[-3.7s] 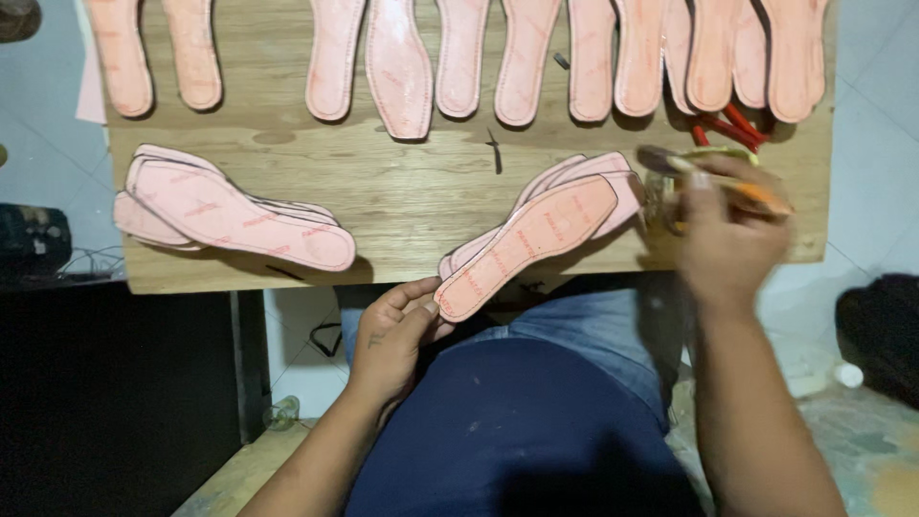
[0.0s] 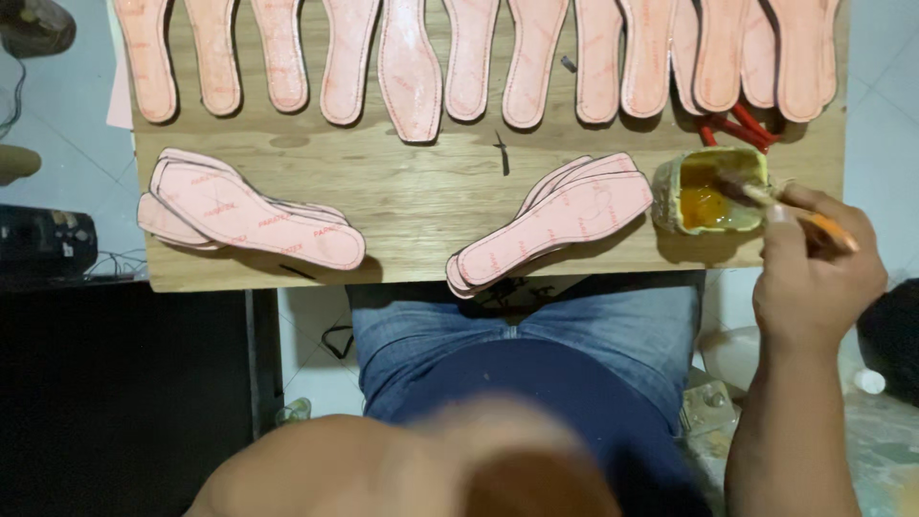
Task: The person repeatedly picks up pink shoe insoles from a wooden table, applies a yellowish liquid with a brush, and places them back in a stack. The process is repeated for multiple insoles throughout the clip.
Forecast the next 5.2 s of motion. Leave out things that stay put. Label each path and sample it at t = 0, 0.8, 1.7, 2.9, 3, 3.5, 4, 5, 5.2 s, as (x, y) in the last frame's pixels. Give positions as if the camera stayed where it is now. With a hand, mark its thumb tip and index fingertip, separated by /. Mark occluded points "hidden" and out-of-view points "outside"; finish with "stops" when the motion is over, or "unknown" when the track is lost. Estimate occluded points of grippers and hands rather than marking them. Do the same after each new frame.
orange-handled glue brush: (787, 213) (752, 221) (636, 218) (656, 188) (661, 192) (623, 227) (632, 256) (619, 232) (609, 258)
pink shoe insole: (557, 225) (543, 237) (528, 241) (539, 239) (539, 237) (534, 237) (547, 243) (571, 217) (569, 213)
left hand: outside/(597, 457) (483, 309)/(469, 254) (477, 313)/(453, 263) (463, 304)/(467, 268) (458, 305)/(463, 268) (454, 301)/(462, 267) (459, 304)/(467, 269) (483, 279)/(494, 246) (481, 276)/(492, 245)
right hand: (774, 216)/(788, 202) (755, 224)/(755, 212) (632, 213)/(641, 202) (643, 184)/(661, 180) (645, 191)/(662, 182) (603, 237)/(610, 224) (630, 259)/(637, 240) (607, 252)/(612, 231) (606, 257)/(615, 242)

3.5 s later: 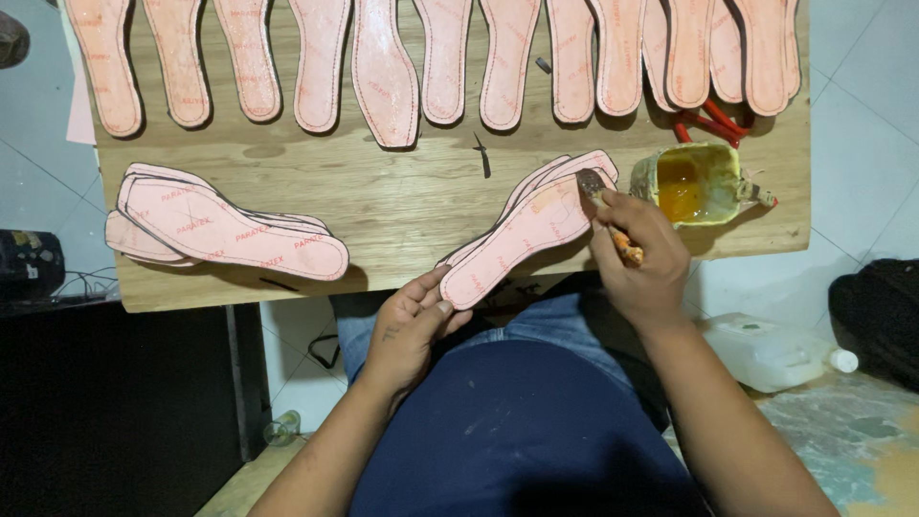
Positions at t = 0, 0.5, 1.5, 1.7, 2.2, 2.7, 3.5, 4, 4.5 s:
orange-handled glue brush: (610, 220) (620, 247) (607, 225) (598, 251) (566, 227) (610, 170) (541, 230) (513, 273) (519, 304)
pink shoe insole: (523, 234) (536, 239) (559, 212) (556, 208) (553, 208) (549, 216) (548, 206) (547, 214) (548, 216)
left hand: (447, 302)/(453, 267) (451, 305)/(458, 269) (475, 278)/(483, 245) (472, 275)/(482, 243) (473, 273)/(482, 241) (472, 275)/(480, 244) (463, 282)/(476, 245) (460, 287)/(471, 247) (462, 276)/(472, 252)
right hand: (591, 230)/(598, 217) (618, 250)/(624, 231) (596, 244)/(600, 224) (595, 249)/(603, 234) (561, 223)/(572, 226) (600, 172)/(609, 166) (536, 235)/(540, 227) (508, 287)/(507, 268) (526, 326)/(507, 296)

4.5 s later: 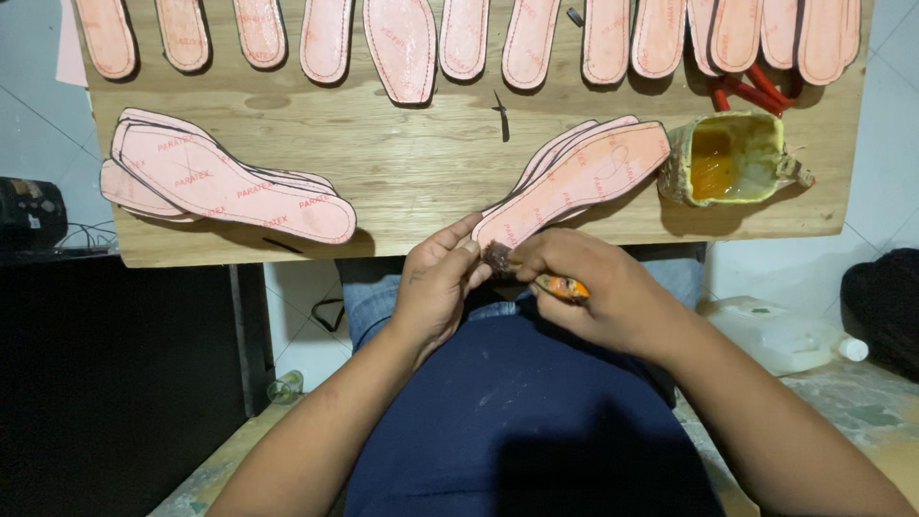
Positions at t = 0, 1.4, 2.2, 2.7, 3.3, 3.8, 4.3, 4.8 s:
orange-handled glue brush: (536, 276) (702, 174) (635, 215) (610, 231) (595, 285) (571, 272) (604, 205) (606, 226)
left hand: (473, 244)/(484, 219) (479, 258)/(489, 231) (484, 258)/(496, 228) (490, 252)/(503, 221) (489, 251)/(502, 221) (489, 252)/(502, 222) (486, 255)/(500, 223) (480, 266)/(496, 234)
right hand: (542, 299)/(523, 266) (689, 172)/(695, 161) (637, 208)/(646, 208) (605, 235)/(611, 222) (582, 296)/(583, 277) (565, 277)/(569, 258) (601, 207)/(610, 190) (609, 228)/(612, 217)

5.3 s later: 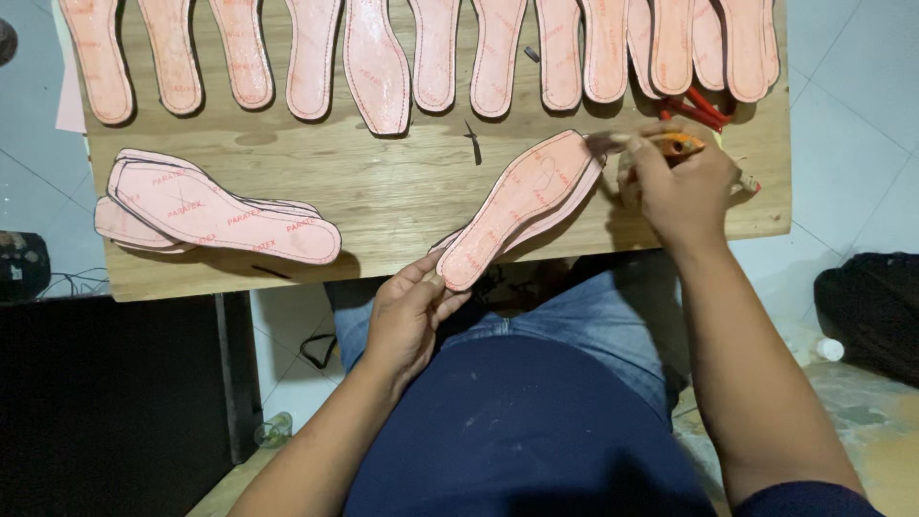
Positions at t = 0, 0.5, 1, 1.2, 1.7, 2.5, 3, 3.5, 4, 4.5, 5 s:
orange-handled glue brush: (643, 144) (644, 135) (558, 240) (558, 249) (526, 261) (696, 175) (712, 174) (528, 241) (497, 239) (502, 230) (563, 246)
pink shoe insole: (513, 204) (513, 190) (533, 171) (534, 170) (533, 174) (521, 177) (531, 170) stops
left hand: (440, 275)/(451, 249) (438, 253)/(452, 231) (452, 232)/(467, 210) (453, 230)/(470, 207) (437, 235)/(470, 209) (422, 235)/(448, 212) (438, 226)/(463, 206) (435, 232)/(461, 214) (421, 227)/(454, 213) (410, 217)/(455, 211) (453, 237)/(459, 212)
right hand: (638, 138)/(644, 134) (631, 143)/(635, 129) (553, 252)/(554, 229) (549, 266)/(547, 243) (533, 285)/(520, 263) (682, 184)/(692, 169) (705, 183)/(722, 171) (527, 259)/(531, 236) (493, 258)/(496, 239) (501, 255)/(501, 236) (560, 254)/(566, 237)

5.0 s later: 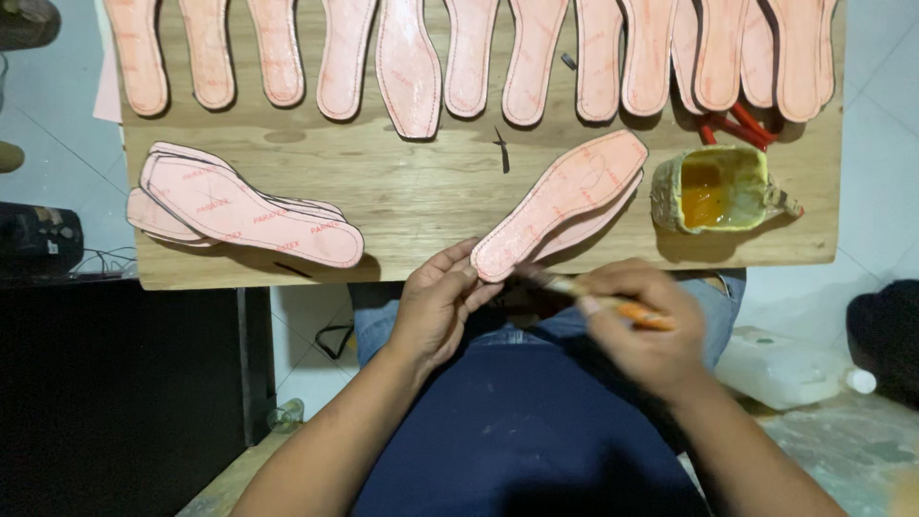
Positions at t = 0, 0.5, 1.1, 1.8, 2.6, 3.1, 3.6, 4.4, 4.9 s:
orange-handled glue brush: (593, 297) (740, 249) (763, 271) (830, 246) (820, 227) (659, 203) (641, 164) (696, 185) (642, 228)
pink shoe insole: (559, 200) (472, 67) (526, 17) (586, 14) (566, 49) stops
pink shoe insole: (582, 225) (582, 225) (582, 225) (582, 225) (581, 213) (527, 237) (525, 233) (533, 219) (535, 221)
left hand: (474, 269)/(481, 241) (416, 181)/(410, 144) (519, 108)/(499, 69) (588, 110)/(571, 76) (528, 279)/(507, 219) (481, 299)/(459, 246) (473, 298)/(452, 244) (467, 275)/(453, 235) (450, 264)/(454, 244)
right hand: (589, 305)/(597, 288) (750, 252)/(754, 248) (772, 275)/(779, 267) (836, 249)/(845, 237) (849, 205)/(835, 207) (644, 212)/(653, 190) (618, 164)/(629, 155) (683, 185)/(695, 169) (635, 229)/(646, 216)

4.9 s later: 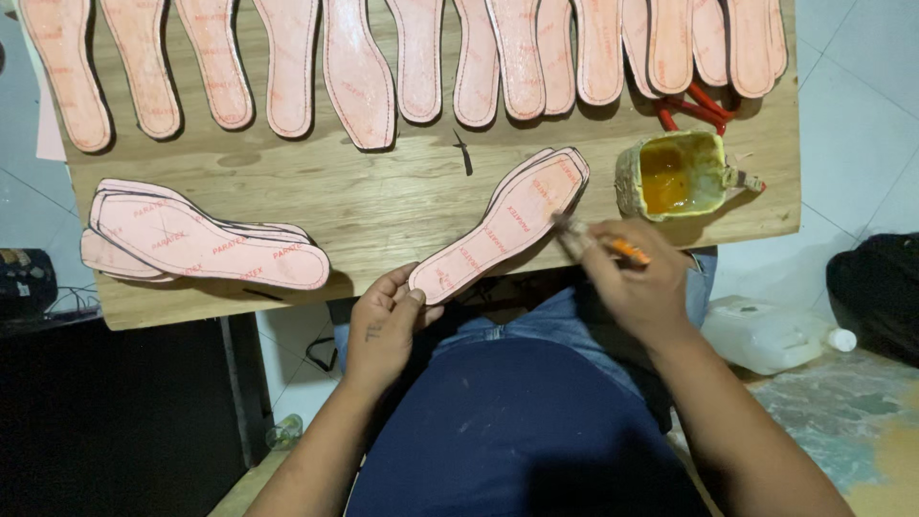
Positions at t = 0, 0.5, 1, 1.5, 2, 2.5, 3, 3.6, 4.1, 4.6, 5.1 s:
orange-handled glue brush: (600, 240) (578, 261) (630, 255) (765, 187) (567, 253) (579, 247) (541, 261) (491, 279) (475, 312) (519, 288) (497, 321)
pink shoe insole: (501, 233) (502, 228) (507, 219) (520, 221) (529, 215) stops
left hand: (417, 290)/(421, 266) (416, 287)/(418, 263) (424, 280)/(429, 255) (435, 281)/(450, 259) (439, 274)/(455, 257) (438, 274)/(455, 256) (435, 275)/(452, 258) (430, 271)/(447, 252) (409, 267)/(441, 249) (435, 274)/(448, 253) (432, 275)/(444, 251)
right hand: (594, 242)/(603, 227) (572, 263)/(576, 247) (609, 255)/(616, 241) (731, 198)/(744, 185) (573, 257)/(577, 240) (564, 254)/(570, 243) (530, 273)/(531, 257) (483, 293)/(483, 273) (477, 334)/(465, 311) (510, 299)/(508, 281) (496, 341)/(484, 320)

